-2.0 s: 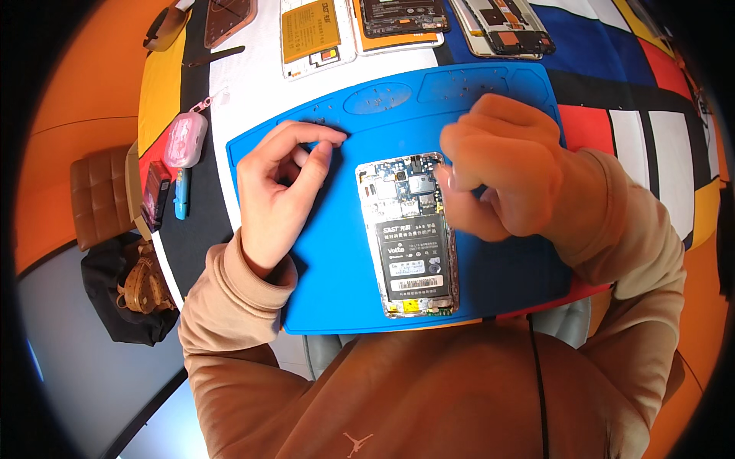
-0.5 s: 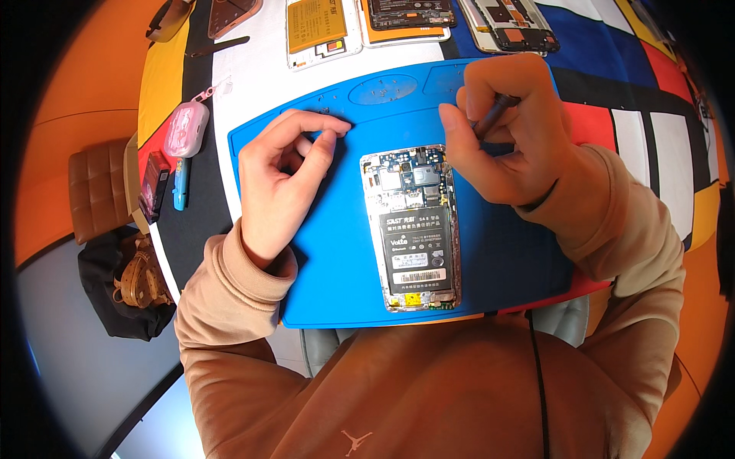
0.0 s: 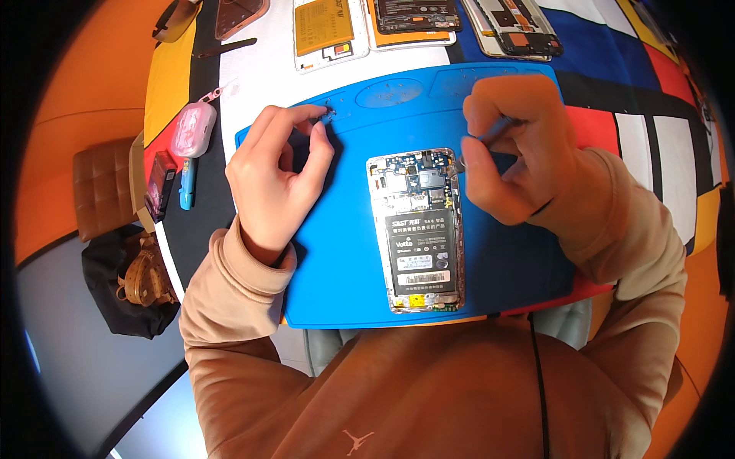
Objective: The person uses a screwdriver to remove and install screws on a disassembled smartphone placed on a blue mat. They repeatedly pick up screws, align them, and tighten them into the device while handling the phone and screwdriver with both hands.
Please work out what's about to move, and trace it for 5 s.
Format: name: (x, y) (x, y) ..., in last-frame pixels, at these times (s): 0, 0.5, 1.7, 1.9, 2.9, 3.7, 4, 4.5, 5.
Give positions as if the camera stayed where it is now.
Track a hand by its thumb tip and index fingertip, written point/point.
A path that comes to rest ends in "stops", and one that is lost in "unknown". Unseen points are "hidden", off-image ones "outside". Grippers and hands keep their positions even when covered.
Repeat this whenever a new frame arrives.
gray metal precision screwdriver: (487, 142) (465, 107) (409, 121) (410, 120) (435, 117) (500, 149) (498, 152) (495, 158) (476, 161)
tiny screw: hidden hidden (345, 124) (345, 124) (363, 140) (445, 194) hidden hidden hidden
left hand: (320, 131)/(321, 115) (321, 130)/(323, 114) (339, 136)/(335, 124) (338, 135)/(336, 123) (351, 153)/(354, 137) (351, 157)/(365, 145) stops
right hand: (472, 139)/(464, 116) (457, 107)/(482, 93) (415, 135)/(435, 136) (415, 135)/(429, 130) (428, 135)/(434, 96) (458, 167)/(450, 148) (438, 185)/(448, 160) (435, 195)/(437, 164) (441, 161)/(438, 144)

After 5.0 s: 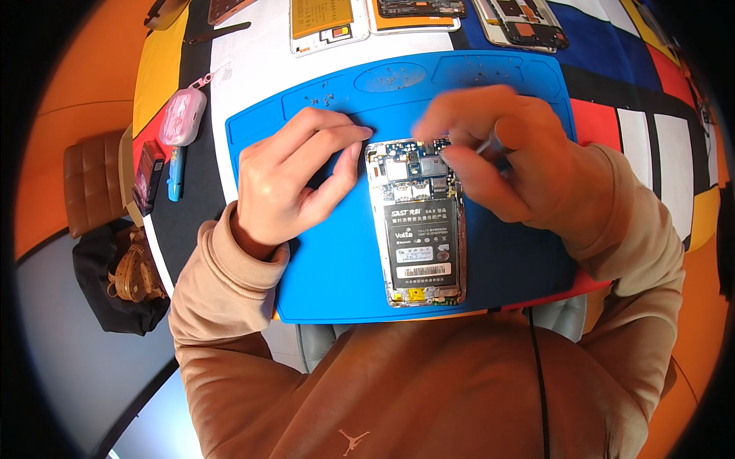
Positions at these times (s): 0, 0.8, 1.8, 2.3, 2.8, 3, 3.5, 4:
gray metal precision screwdriver: (487, 149) (472, 165) (516, 183) (517, 167) (502, 182) (511, 181) (512, 179) (479, 184)
right hand: (448, 149)/(448, 129) (480, 175)/(466, 154) (526, 195)/(514, 172) (534, 177)/(523, 155) (508, 208)/(503, 173) (526, 198)/(516, 171) (515, 201)/(509, 171) (502, 207)/(507, 182)

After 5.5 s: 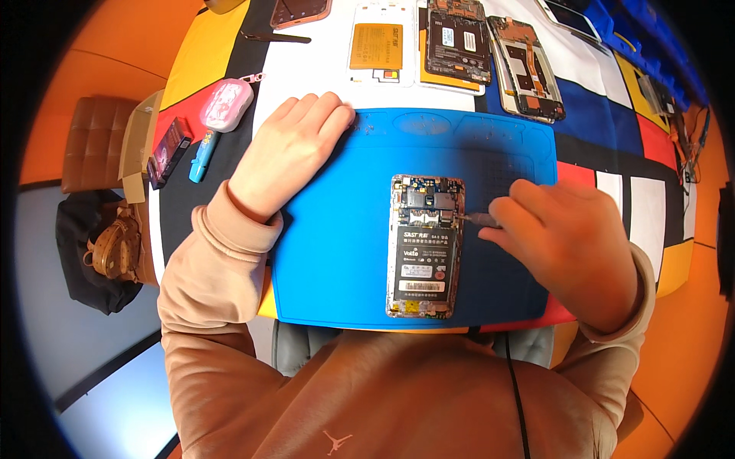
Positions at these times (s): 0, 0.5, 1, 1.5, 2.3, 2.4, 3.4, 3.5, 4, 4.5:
gray metal precision screwdriver: (486, 219) (437, 196) (461, 170) (450, 177) (444, 175) (444, 176) (447, 168) stops
left hand: (332, 133)/(343, 116) (360, 130)/(370, 150) (387, 167)/(381, 171) (383, 182)/(376, 174) (380, 182)/(387, 161) (382, 182)/(389, 161) (377, 175)/(396, 151) (379, 175)/(398, 151) (372, 172)/(392, 152) (374, 168)/(394, 155)
right hand: (501, 234)/(511, 217) (434, 208)/(439, 185) (450, 190)/(458, 163) (435, 189)/(444, 174) (431, 188)/(439, 173) (431, 188)/(439, 173) (437, 173)/(442, 167) stops

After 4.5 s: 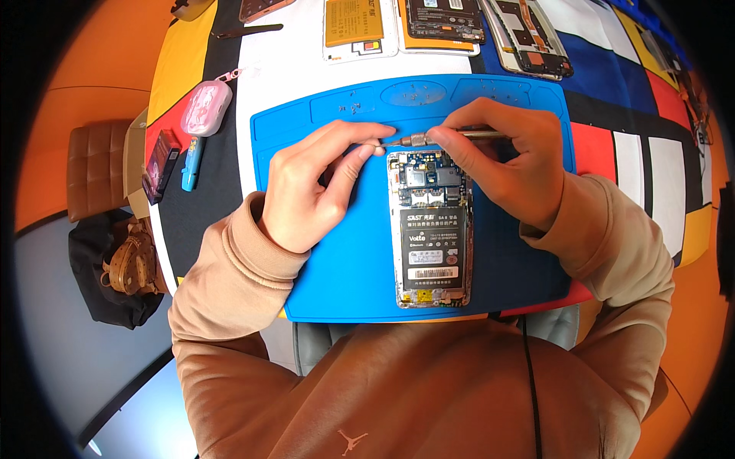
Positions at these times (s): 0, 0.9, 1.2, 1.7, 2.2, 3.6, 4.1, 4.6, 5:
gray metal precision screwdriver: (450, 137) (468, 131) (483, 127) (508, 143) (504, 149) (504, 177) (502, 170) (510, 151) (509, 152)
left hand: (367, 150)/(387, 133) (385, 170)/(400, 146) (383, 171)/(394, 136) (374, 167)/(389, 146) stops
right hand: (434, 144)/(445, 136) (442, 147)/(445, 121) (473, 130)/(451, 141) (470, 160)/(466, 151) (463, 174)/(458, 156) (484, 170)/(469, 153) (479, 158)/(481, 137) (473, 158)/(480, 128) (481, 149)/(485, 126)

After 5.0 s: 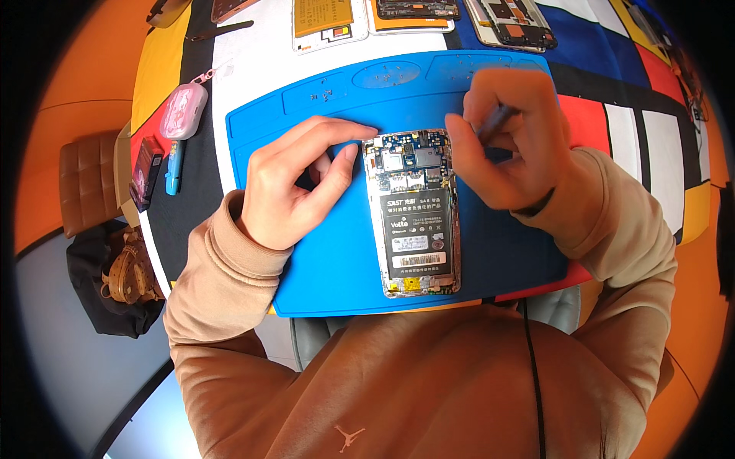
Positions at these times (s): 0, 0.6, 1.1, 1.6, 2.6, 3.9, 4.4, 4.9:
gray metal precision screwdriver: (489, 126) (489, 148) (474, 165) (472, 152) (478, 157) (491, 115) (404, 87) (405, 81)
right hand: (459, 126)/(458, 99) (458, 146)/(445, 117) (472, 157)/(459, 150) (469, 132)/(481, 125) (480, 146)/(490, 144) (488, 114)/(491, 82) (429, 98)/(416, 105) (434, 95)/(423, 103)

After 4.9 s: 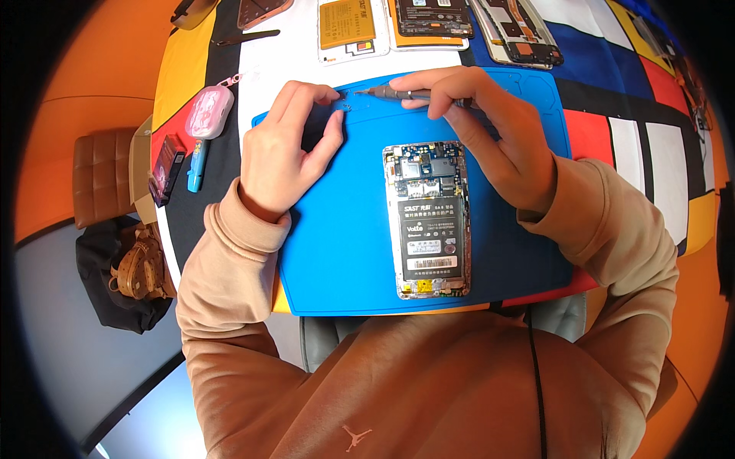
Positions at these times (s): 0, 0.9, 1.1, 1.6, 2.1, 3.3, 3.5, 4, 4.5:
gray metal precision screwdriver: (420, 95) (415, 110) (413, 113) (412, 114) (409, 115) (416, 118) (428, 119) (415, 165) (426, 178)
tiny screw: hidden (351, 111) (352, 113) (352, 115) (351, 117) (354, 124) (366, 137) hidden hidden
left hand: (341, 116)/(334, 102) (350, 126)/(341, 115) (347, 125)/(343, 113) (344, 126)/(342, 116) (347, 126)/(341, 116) (351, 127)/(344, 120) (355, 127)/(346, 120) (359, 122)/(345, 116) (358, 128)/(347, 123)
right hand: (446, 109)/(437, 116) (450, 124)/(432, 128) (448, 125)/(431, 128) (446, 125)/(430, 130) (443, 127)/(430, 132) (453, 123)/(437, 128) (476, 118)/(460, 108) (437, 157)/(404, 141) (452, 174)/(433, 164)

